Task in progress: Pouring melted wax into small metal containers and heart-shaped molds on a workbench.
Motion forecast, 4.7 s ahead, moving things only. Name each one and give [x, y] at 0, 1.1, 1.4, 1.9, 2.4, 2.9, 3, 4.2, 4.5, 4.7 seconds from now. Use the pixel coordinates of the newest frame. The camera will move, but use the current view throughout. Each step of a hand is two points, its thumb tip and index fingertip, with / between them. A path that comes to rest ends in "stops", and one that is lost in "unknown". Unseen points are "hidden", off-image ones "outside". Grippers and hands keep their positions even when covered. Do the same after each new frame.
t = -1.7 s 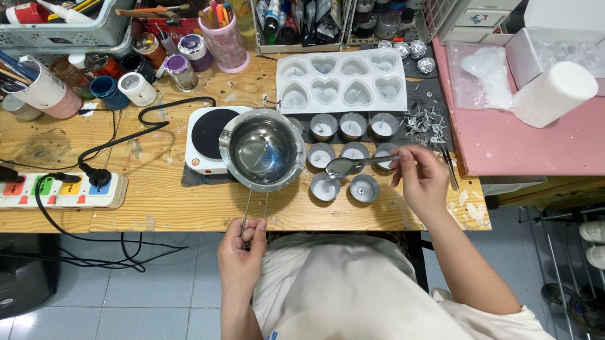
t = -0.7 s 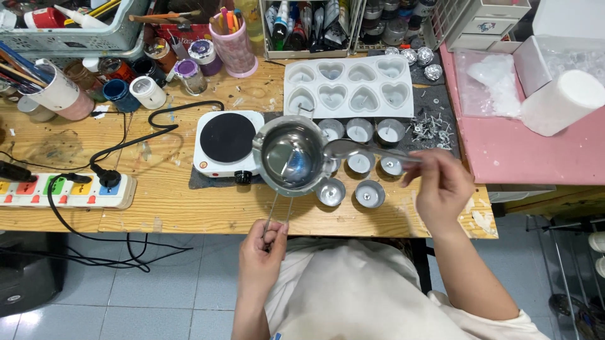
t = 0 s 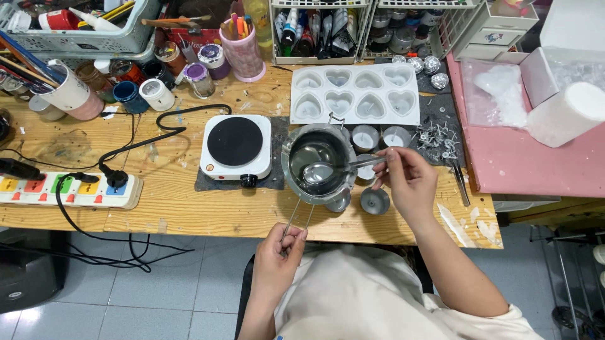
steel melting pot with wire handle: [319, 163] [278, 155] [266, 154] [249, 151] [239, 142] [242, 140] [232, 140] [233, 136] [234, 134] [237, 131]
metal spoon: [347, 167] [373, 179] [379, 158] [295, 153] [272, 148] [299, 131] [313, 124] [250, 149] [254, 148] [257, 141]
left hand: [305, 235]/[301, 239] [273, 229]/[272, 231] [264, 228]/[262, 230] [249, 223]/[249, 226] [242, 213]/[241, 218] [243, 212]/[243, 214] [237, 213]/[236, 216] [233, 200]/[235, 207] [233, 195]/[235, 201] [228, 193]/[234, 196]
right hand: [391, 154]/[380, 154] [413, 180]/[404, 177] [441, 155]/[427, 155] [320, 172]/[307, 161] [303, 148]/[297, 141] [342, 109]/[333, 111] [359, 102]/[350, 105] [280, 165]/[258, 153] [277, 177]/[268, 154] [305, 196]/[302, 173]

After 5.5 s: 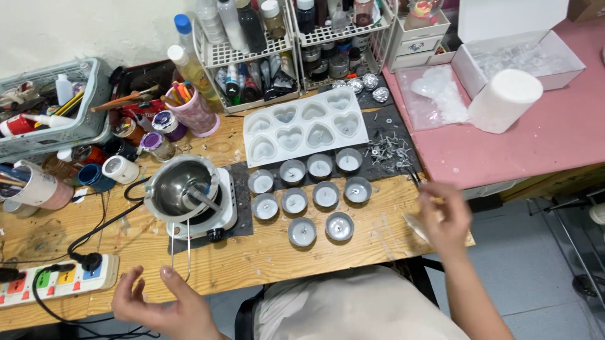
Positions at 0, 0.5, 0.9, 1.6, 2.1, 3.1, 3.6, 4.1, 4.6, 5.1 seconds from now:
white toilet paper roll: [505, 101] [506, 99] [529, 111] [390, 239] [355, 244] [381, 227] [377, 219] [371, 231] [380, 225] [389, 218]
left hand: [164, 271]/[137, 278] [339, 246]/[336, 235] [358, 250]/[356, 240] [375, 264]/[369, 203] [341, 232]/[337, 212] [256, 201]/[266, 190] [372, 264]/[393, 253] [345, 233]/[338, 208] [331, 235]/[331, 217] [324, 229]/[325, 229]
right hand: [423, 196]/[426, 188] [473, 113]/[513, 81] [500, 129]/[534, 125] [422, 247]/[399, 202] [363, 289]/[378, 204] [388, 239]/[377, 208] [396, 224]/[384, 203] [387, 239]/[382, 204] [394, 217]/[390, 188] [395, 212]/[403, 183]

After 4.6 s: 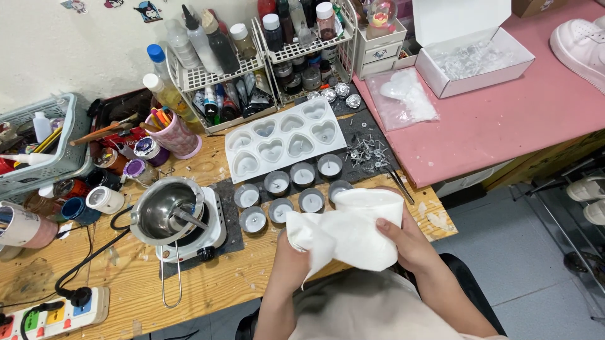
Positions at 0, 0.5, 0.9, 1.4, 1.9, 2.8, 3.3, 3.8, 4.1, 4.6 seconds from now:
white toilet paper roll: [367, 228] [374, 220] [440, 186] [469, 111] stops
piece of white tissue: [310, 238] [304, 240] [269, 246] [306, 254] [387, 241] [368, 194] [369, 199] [378, 190] [378, 199] [380, 201]
left hand: [322, 243]/[320, 226] [314, 238]/[314, 238] [246, 242]/[244, 241] [306, 256]/[286, 257] [360, 266]/[354, 244] [359, 285]/[352, 276] [341, 235]/[330, 227] [341, 210]/[328, 184] [338, 209]/[327, 183] [346, 210]/[333, 181]
right hand: [379, 219]/[374, 191] [379, 214]/[384, 185] [446, 181]/[473, 160] [439, 145]/[503, 124] [410, 245]/[411, 229] [383, 213]/[368, 193] [370, 207]/[371, 199] [378, 200]/[368, 182] [378, 210]/[367, 195] [388, 211]/[369, 198]

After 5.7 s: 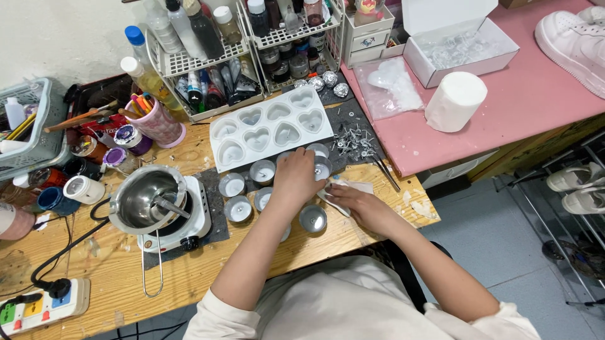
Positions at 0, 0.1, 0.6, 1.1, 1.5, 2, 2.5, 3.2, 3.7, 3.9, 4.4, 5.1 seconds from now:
piece of white tissue: [345, 195] [344, 195] [345, 185] [358, 196] [364, 206] [379, 191] [369, 225] [368, 242] [350, 258] [344, 261] [243, 260] [241, 244]
small metal candle cup with wick: [320, 170] [320, 170] [319, 170] [321, 173] [328, 180] [329, 186] stops
left hand: [321, 185]/[310, 161] [321, 184]/[310, 160] [319, 183]/[309, 162] [323, 187]/[311, 164] [328, 194]/[320, 171] [326, 200]/[323, 176] [328, 201]/[323, 174] [347, 206]/[337, 182] [332, 244]/[348, 241] [339, 260]/[342, 255] [253, 273]/[247, 263] [251, 252]/[248, 244]
right hand: [349, 210]/[326, 196] [347, 206]/[329, 194] [335, 201]/[317, 189] [360, 214]/[335, 200] [358, 226]/[338, 212] [367, 201]/[353, 184] [354, 247]/[347, 229] [368, 234]/[364, 228] [361, 260]/[361, 268] [349, 267]/[346, 271] [346, 250]/[345, 246] [349, 244]/[344, 240]

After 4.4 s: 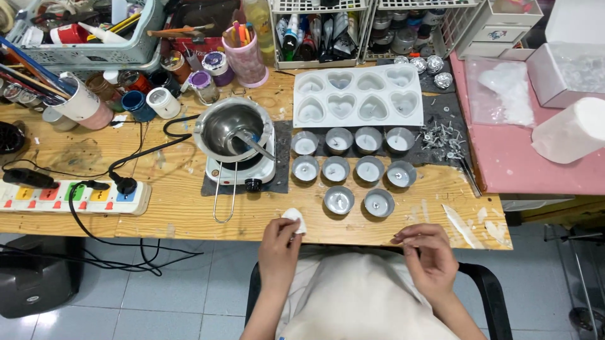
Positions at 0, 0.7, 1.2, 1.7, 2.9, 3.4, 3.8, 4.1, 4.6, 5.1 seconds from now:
piece of white tissue: [294, 220] [296, 204] [289, 193] [294, 198] [323, 218] [319, 223] [304, 222] [330, 238] [372, 216] [371, 202]
small metal candle cup with wick: [338, 200] [338, 200] [338, 200] [338, 200] [359, 202] [343, 202] [338, 200] stops
small metal candle cup with wick: [378, 203] [378, 203] [378, 203] [378, 203] [378, 203] [378, 203] [378, 203] [376, 205] [391, 201] [406, 203]
left hand: [301, 236]/[298, 224] [305, 215]/[303, 206] [296, 204]/[291, 196] [299, 215]/[297, 206] [324, 235]/[325, 227] [318, 239]/[320, 231] [304, 238]/[304, 231] [329, 255]/[329, 246] [366, 239]/[373, 226] [366, 228]/[371, 210]
right hand: [406, 246]/[409, 242] [412, 240]/[409, 236] [399, 241]/[396, 238] [349, 224]/[364, 191] [354, 218]/[369, 174] [340, 219]/[351, 181] [354, 224]/[373, 183] [369, 225]/[391, 189] [384, 217]/[410, 183] [398, 220]/[428, 185]

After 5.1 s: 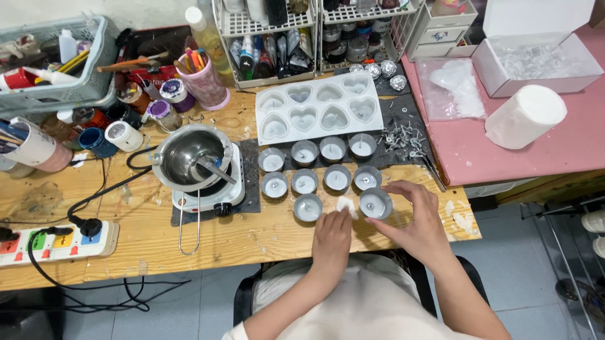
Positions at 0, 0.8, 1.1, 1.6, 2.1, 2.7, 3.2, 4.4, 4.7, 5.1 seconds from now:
piece of white tissue: [346, 206] [341, 249] [342, 245] [298, 251] [345, 261] [391, 218] [379, 230] [452, 124] hidden hidden
small metal candle cup with wick: [375, 204] [343, 206] stops
left hand: [344, 232]/[347, 214] [327, 270]/[336, 257] [335, 262]/[339, 252] [286, 270]/[292, 261] [340, 264]/[342, 256] [381, 237]/[392, 217] [372, 233]/[372, 223] [291, 232]/[295, 226] [295, 232]/[299, 223] [288, 228]/[292, 218]
right hand: [371, 221]/[394, 184] [339, 224]/[354, 191] [344, 227]/[365, 193] [387, 232]/[396, 225] [347, 269]/[343, 248] [395, 219]/[398, 208] [380, 242]/[379, 222] [446, 120]/[451, 114] [432, 124]/[432, 120] [437, 96]/[438, 93]

